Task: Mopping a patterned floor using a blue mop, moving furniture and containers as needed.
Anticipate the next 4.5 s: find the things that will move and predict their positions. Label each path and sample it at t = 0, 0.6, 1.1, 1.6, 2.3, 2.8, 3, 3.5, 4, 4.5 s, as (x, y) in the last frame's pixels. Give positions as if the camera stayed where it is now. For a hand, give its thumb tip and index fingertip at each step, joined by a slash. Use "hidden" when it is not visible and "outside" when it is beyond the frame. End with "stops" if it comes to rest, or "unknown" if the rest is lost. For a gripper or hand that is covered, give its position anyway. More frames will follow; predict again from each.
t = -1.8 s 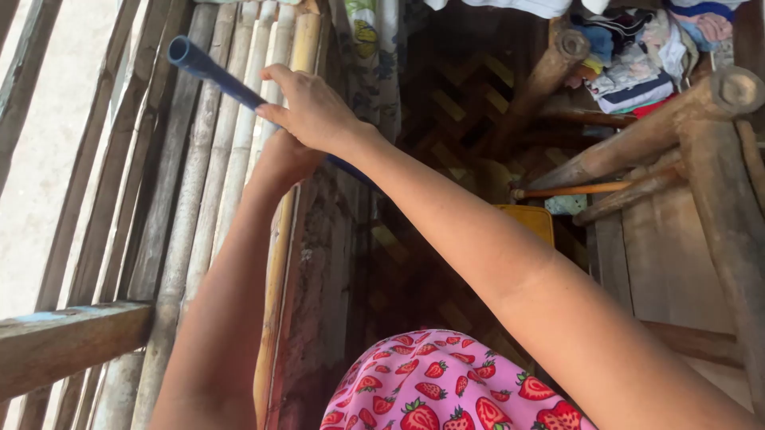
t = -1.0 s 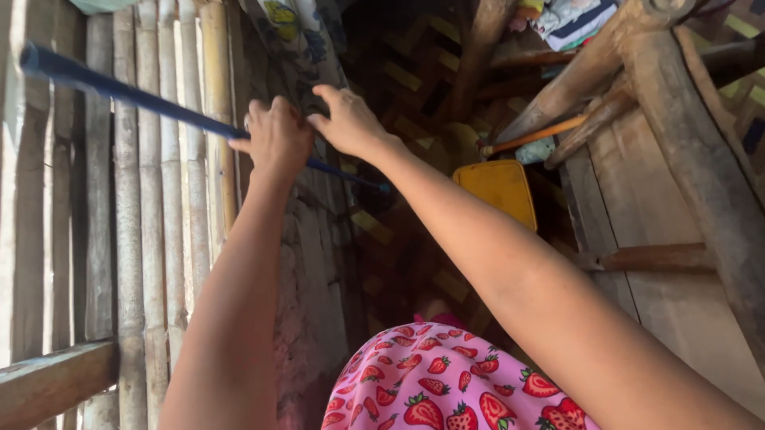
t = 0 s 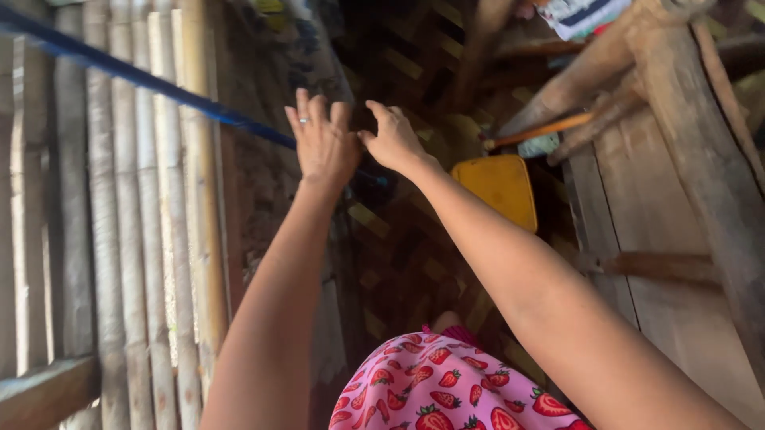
container with yellow lid: (497, 191) (497, 191) (497, 191) (480, 192) (464, 203) (447, 176) (434, 161) (413, 113) (372, 114) (362, 114)
left hand: (358, 135)/(342, 106) (479, 141)/(470, 119) (468, 199)/(457, 185) (453, 208)/(433, 188) (422, 206)/(412, 209) (387, 177)/(388, 183) (370, 161)/(371, 167) (359, 134)/(346, 143) (353, 152)/(342, 150) (351, 155)/(337, 149)
right hand: (360, 134)/(370, 99) (493, 137)/(508, 120) (479, 206)/(493, 193) (504, 221)/(518, 211) (492, 235)/(489, 237) (472, 207)/(473, 205) (463, 188)/(462, 186) (438, 145)/(442, 148) (386, 146)/(388, 148) (377, 137)/(377, 142)

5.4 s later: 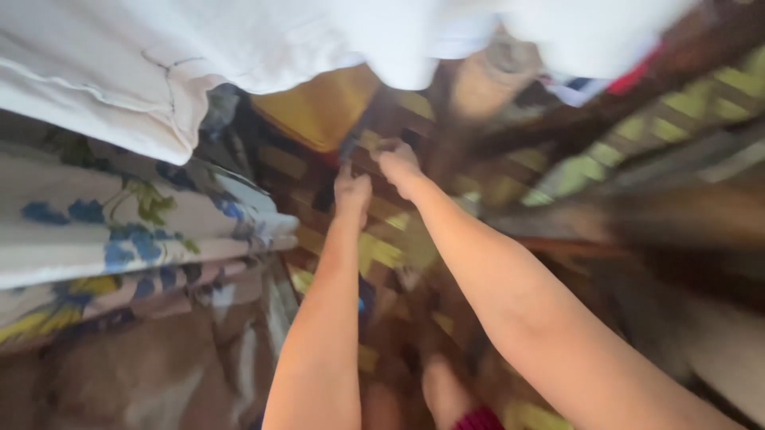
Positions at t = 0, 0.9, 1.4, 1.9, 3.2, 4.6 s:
orange-handled broom: hidden (554, 177) (559, 180) (508, 240) (434, 181) (416, 169)
left hand: (368, 179)/(359, 154) (589, 195)/(589, 183) (537, 183)/(534, 172) (501, 212)/(496, 199) (312, 208)/(316, 197) (327, 209)/(341, 208)
right hand: (373, 153)/(380, 144) (605, 181)/(621, 161) (590, 167)/(591, 160) (487, 257)/(503, 265) (264, 204)/(273, 203) (305, 203)/(311, 217)

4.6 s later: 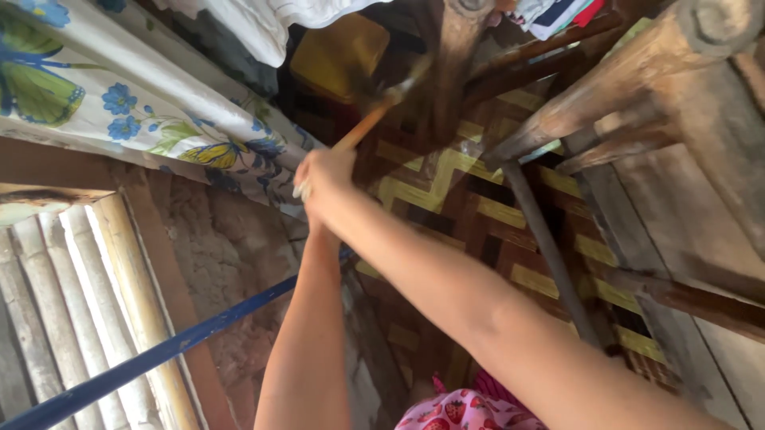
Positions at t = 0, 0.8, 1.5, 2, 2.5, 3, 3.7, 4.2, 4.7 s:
orange-handled broom: (373, 117) (451, 157) (402, 159) (372, 167) (440, 177) (444, 201) (434, 243) (430, 278) (431, 269)
left hand: (320, 173)/(331, 177) (334, 181)/(344, 184) (336, 162)/(343, 168) (342, 168)/(350, 170) (373, 183)/(378, 183) (373, 206)/(378, 208) (402, 223)/(407, 231) (389, 241)/(390, 242) (346, 270)/(348, 269)
right hand: (303, 156)/(309, 161) (419, 208)/(426, 202) (383, 157)/(390, 156) (371, 223)/(380, 201) (408, 237)/(415, 215) (449, 227)/(453, 217) (456, 259)/(457, 248) (407, 329)/(395, 310) (437, 285)/(432, 281)

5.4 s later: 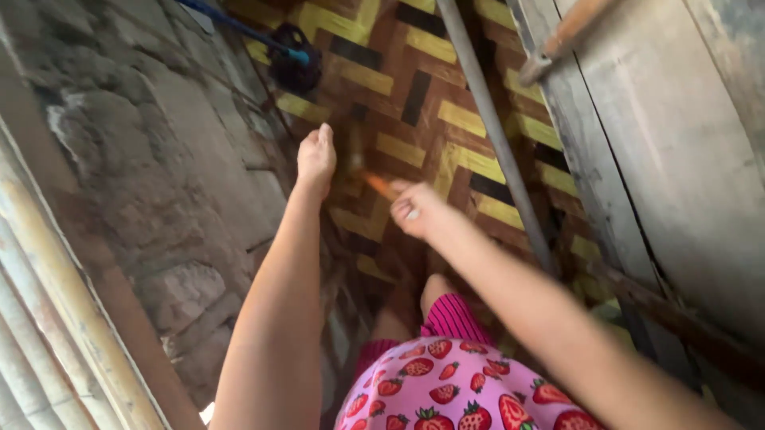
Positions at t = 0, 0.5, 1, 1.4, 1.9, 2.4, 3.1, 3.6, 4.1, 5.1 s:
orange-handled broom: (368, 178) (401, 157) (362, 202) (438, 133) (372, 212) (411, 168) (422, 189) (444, 202) (505, 208) (655, 129)
left hand: (327, 124)/(335, 136) (360, 130)/(362, 140) (343, 143)/(347, 152) (354, 143)/(357, 151) (359, 140)/(363, 154) (367, 147)/(368, 155) (348, 153)/(348, 158) (422, 172)/(414, 170) (513, 188)/(506, 184) (650, 109)/(639, 90)
right hand: (399, 200)/(393, 182) (394, 232)/(387, 215) (397, 222)/(388, 208) (427, 227)/(413, 213) (418, 225)/(406, 212) (417, 247)/(402, 235) (424, 217)/(420, 215) (444, 264)/(430, 242) (561, 257)/(535, 231) (665, 74)/(663, 61)

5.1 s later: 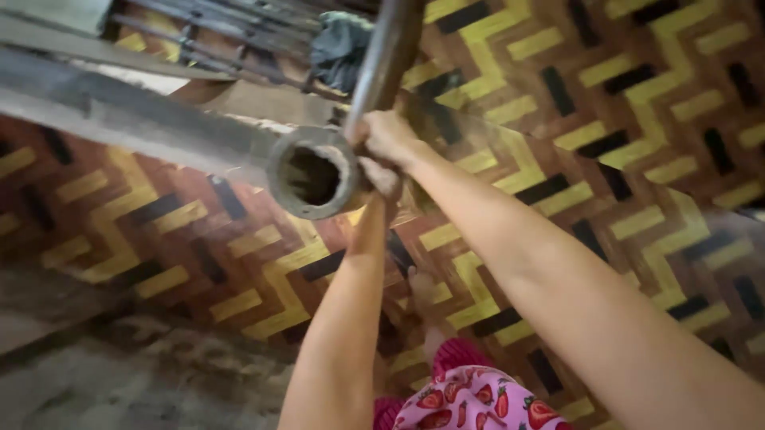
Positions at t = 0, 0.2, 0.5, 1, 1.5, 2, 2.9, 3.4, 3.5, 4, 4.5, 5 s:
orange-handled broom: (394, 185) (395, 158) (385, 168) (399, 186) hidden hidden hidden hidden hidden hidden hidden hidden
left hand: (404, 158)/(389, 149) (403, 166)/(381, 153) (400, 183)/(371, 169) (387, 209)/(384, 203) (301, 268)/(301, 255) (236, 324)/(226, 310) (36, 388)/(45, 381) outside outside outside (56, 281)/(67, 279) (140, 292)/(148, 285)
right hand: (369, 142)/(361, 135) (377, 142)/(371, 131) (368, 148)/(371, 135) (381, 199)/(382, 203) (315, 264)/(297, 246) (230, 352)/(204, 296) outside outside outside outside outside outside

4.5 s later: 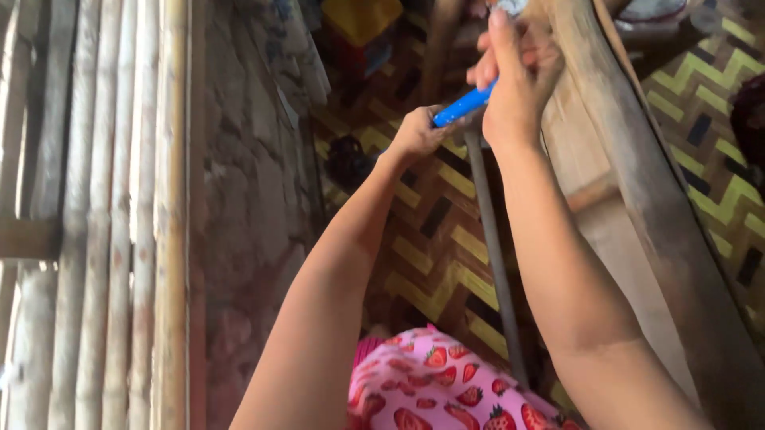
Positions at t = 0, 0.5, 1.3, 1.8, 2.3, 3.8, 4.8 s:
blue-handled mop: (418, 131) (464, 249) (430, 216) (405, 201) (389, 246) (365, 207) (367, 183)
left hand: (458, 121)/(445, 121) (508, 201)/(502, 198) (471, 221)/(468, 208) (454, 188)/(449, 183) (442, 199)/(444, 196) (424, 204)/(418, 201) (427, 176)/(421, 175)
right hand: (491, 24)/(489, 50) (563, 162)/(568, 193) (490, 244)/(502, 257) (448, 192)/(467, 207) (451, 194)/(471, 214) (413, 224)/(433, 237) (423, 187)/(440, 201)

